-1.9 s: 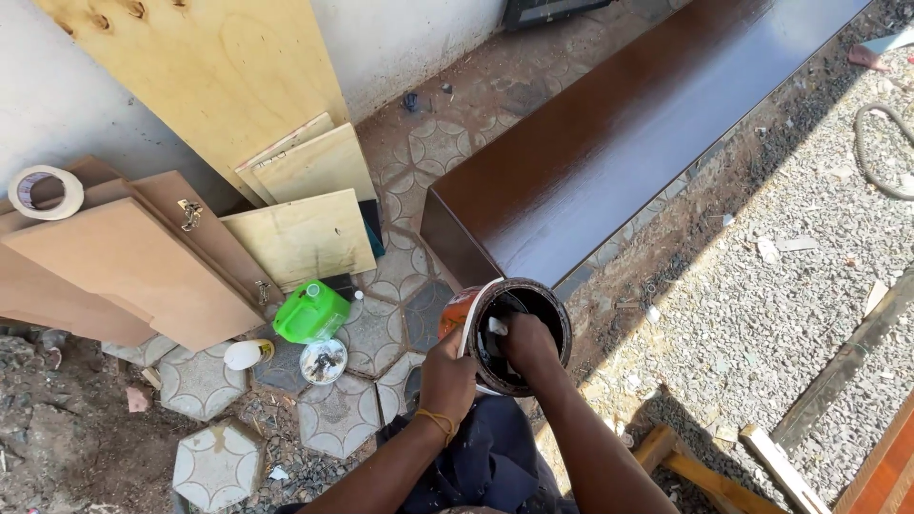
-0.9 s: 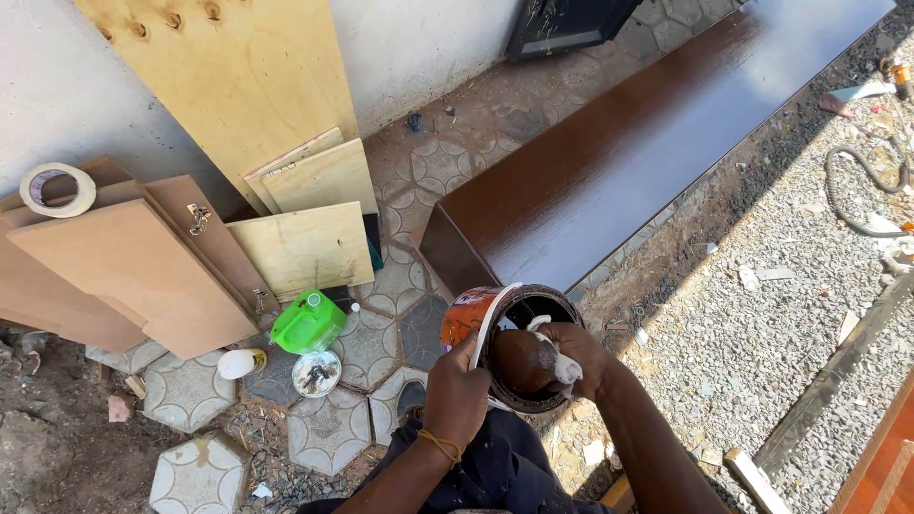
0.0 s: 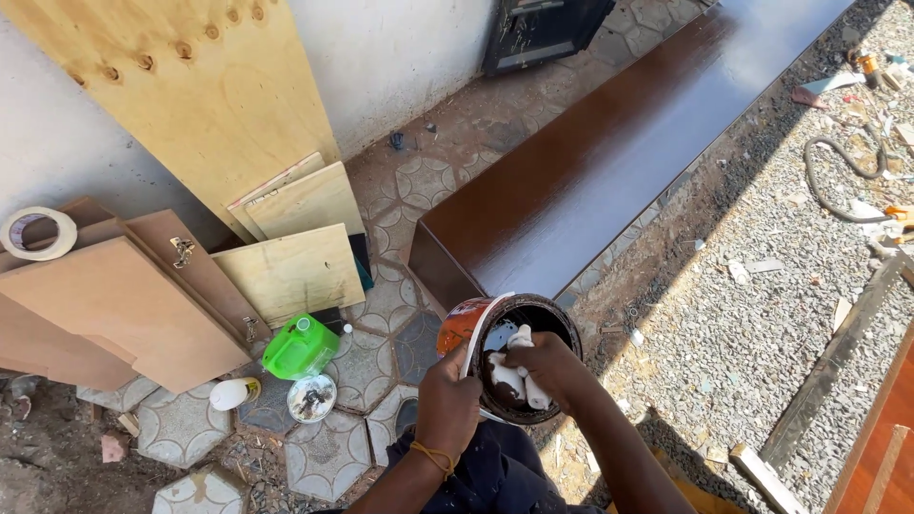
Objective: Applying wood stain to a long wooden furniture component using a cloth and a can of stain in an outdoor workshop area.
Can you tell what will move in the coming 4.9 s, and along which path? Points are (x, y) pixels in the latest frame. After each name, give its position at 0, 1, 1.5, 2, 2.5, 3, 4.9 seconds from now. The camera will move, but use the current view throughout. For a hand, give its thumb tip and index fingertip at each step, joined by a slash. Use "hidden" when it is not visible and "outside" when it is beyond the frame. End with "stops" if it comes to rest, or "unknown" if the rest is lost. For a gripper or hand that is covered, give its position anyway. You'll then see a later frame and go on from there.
orange can of wood stain: (514, 356) (537, 356) (533, 356) (539, 366) (550, 375) (539, 374) hidden
white stain-soaked cloth pad: (514, 367) (522, 350) (546, 357) (540, 367) (537, 370) (546, 380) (517, 286)
left hand: (475, 373)/(481, 329) (490, 385)/(491, 333) (492, 385)/(492, 333) (498, 392)/(498, 340) (506, 405)/(506, 348) (503, 400)/(497, 348) unknown
right hand: (503, 357)/(521, 358) (526, 360)/(527, 356) (543, 345)/(542, 355) (536, 353)/(541, 361) (530, 361)/(540, 368) (548, 364)/(546, 371) (520, 287)/(516, 271)

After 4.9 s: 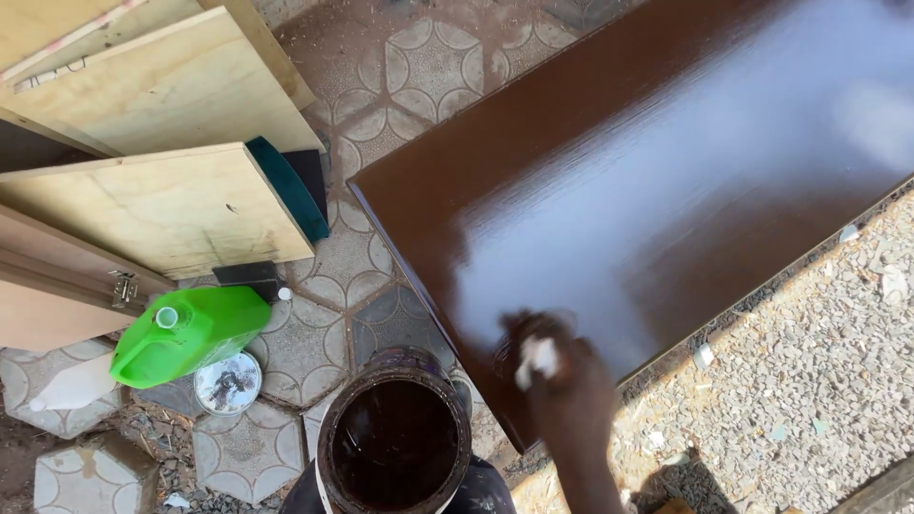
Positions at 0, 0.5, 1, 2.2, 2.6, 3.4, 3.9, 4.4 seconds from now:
orange can of wood stain: hidden hidden hidden (741, 36) (674, 70) (550, 227) hidden hidden
white stain-soaked cloth pad: (536, 356) (458, 395) (639, 247) (491, 361) (734, 192) outside outside hidden
right hand: (541, 360)/(540, 321) (472, 424)/(458, 376) (639, 251)/(638, 244) (479, 395)/(492, 343) (725, 189)/(737, 179) (447, 512)/(456, 476) unknown

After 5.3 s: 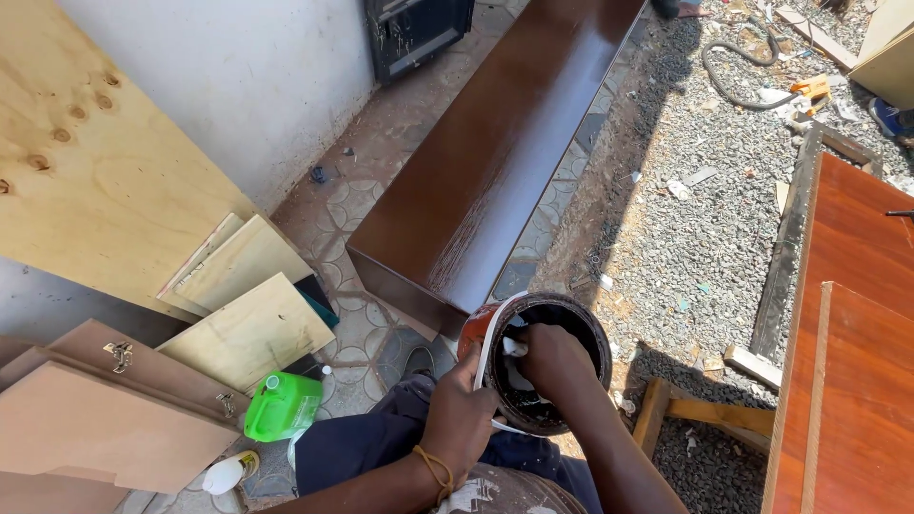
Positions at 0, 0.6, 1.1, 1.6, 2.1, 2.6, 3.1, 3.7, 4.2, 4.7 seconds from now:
orange can of wood stain: (540, 361) (553, 368) (536, 336) (494, 310) (515, 277) (638, 269) (682, 207) (732, 75) (758, 18) outside
white stain-soaked cloth pad: (516, 354) (532, 365) (546, 337) (513, 315) (528, 283) (598, 280) (699, 218) (723, 102) (757, 42) outside
left hand: (491, 389)/(476, 333) (511, 382)/(486, 340) (506, 361)/(491, 319) (457, 339)/(443, 306) (473, 298)/(470, 260) (591, 281)/(578, 250) (642, 215)/(623, 193) (703, 78)/(681, 72) (737, 27)/(712, 21) outside
right hand: (529, 362)/(531, 365) (530, 358)/(545, 365) (547, 324)/(552, 335) (519, 300)/(522, 317) (531, 272)/(540, 285) (604, 290)/(614, 289) (703, 206)/(709, 208) (728, 100)/(723, 103) (753, 30)/(762, 32) outside

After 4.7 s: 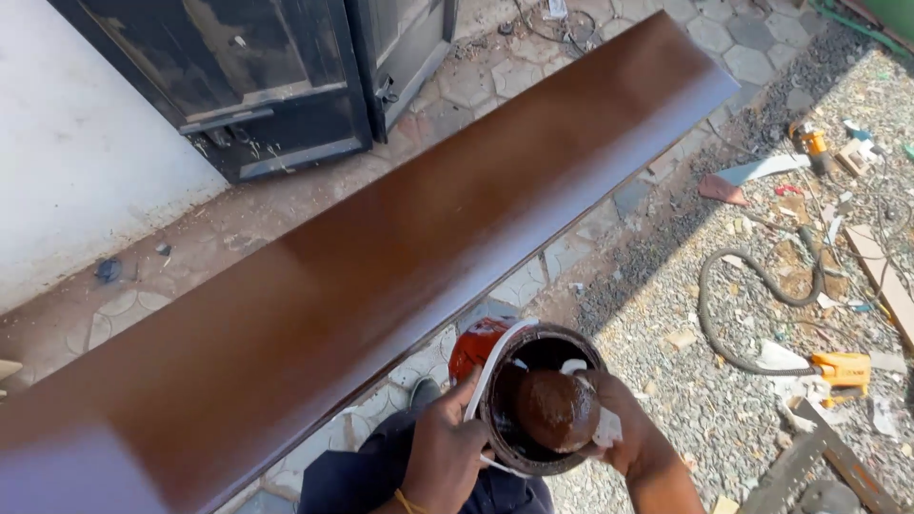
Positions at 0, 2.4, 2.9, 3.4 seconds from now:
orange can of wood stain: (531, 391) (606, 275) (552, 303) (521, 320)
white stain-soaked cloth pad: (564, 410) (622, 291) hidden hidden
left hand: (484, 430)/(472, 373) (614, 312)/(578, 292) unknown
right hand: (576, 397)/(570, 411) (624, 279)/(617, 279) unknown

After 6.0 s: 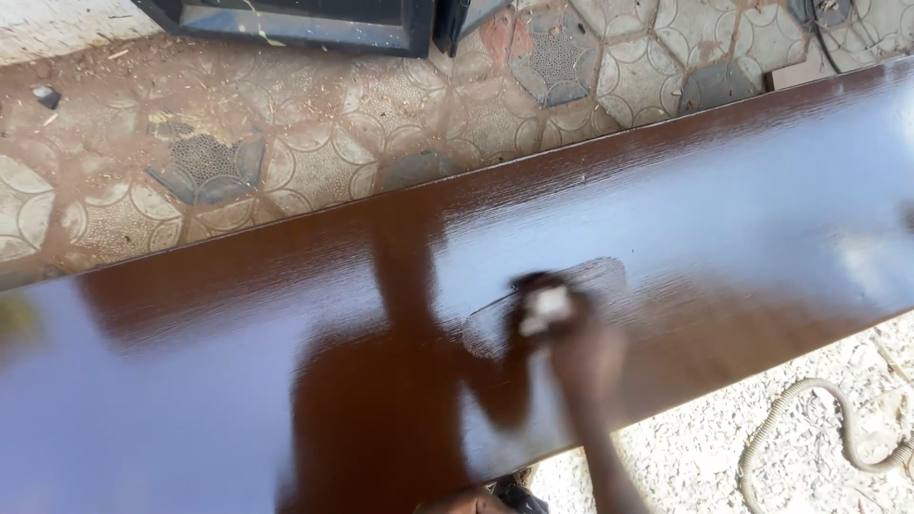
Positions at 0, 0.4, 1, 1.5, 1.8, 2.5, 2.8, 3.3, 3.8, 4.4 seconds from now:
white stain-soaked cloth pad: (544, 307) (450, 351) (713, 235) (474, 343) (476, 336) (694, 259) (656, 281) (440, 349) (693, 239) (456, 303)
right hand: (553, 316)/(540, 299) (455, 377)/(449, 340) (709, 228)/(725, 220) (485, 360)/(476, 328) (493, 354)/(477, 318) (681, 276)/(685, 251) (653, 273)/(656, 267) (448, 375)/(436, 341) (691, 230)/(697, 230) (461, 324)/(455, 289)

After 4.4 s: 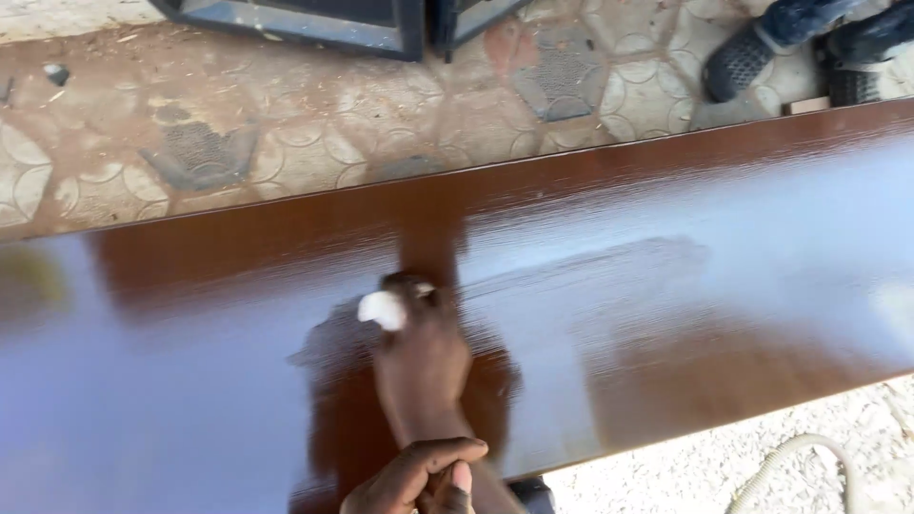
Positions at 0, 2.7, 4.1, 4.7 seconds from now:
orange can of wood stain: hidden (483, 444) outside outside
white stain-soaked cloth pad: (390, 306) (488, 491) outside outside
right hand: (393, 328)/(390, 291) (492, 492)/(499, 482) outside outside

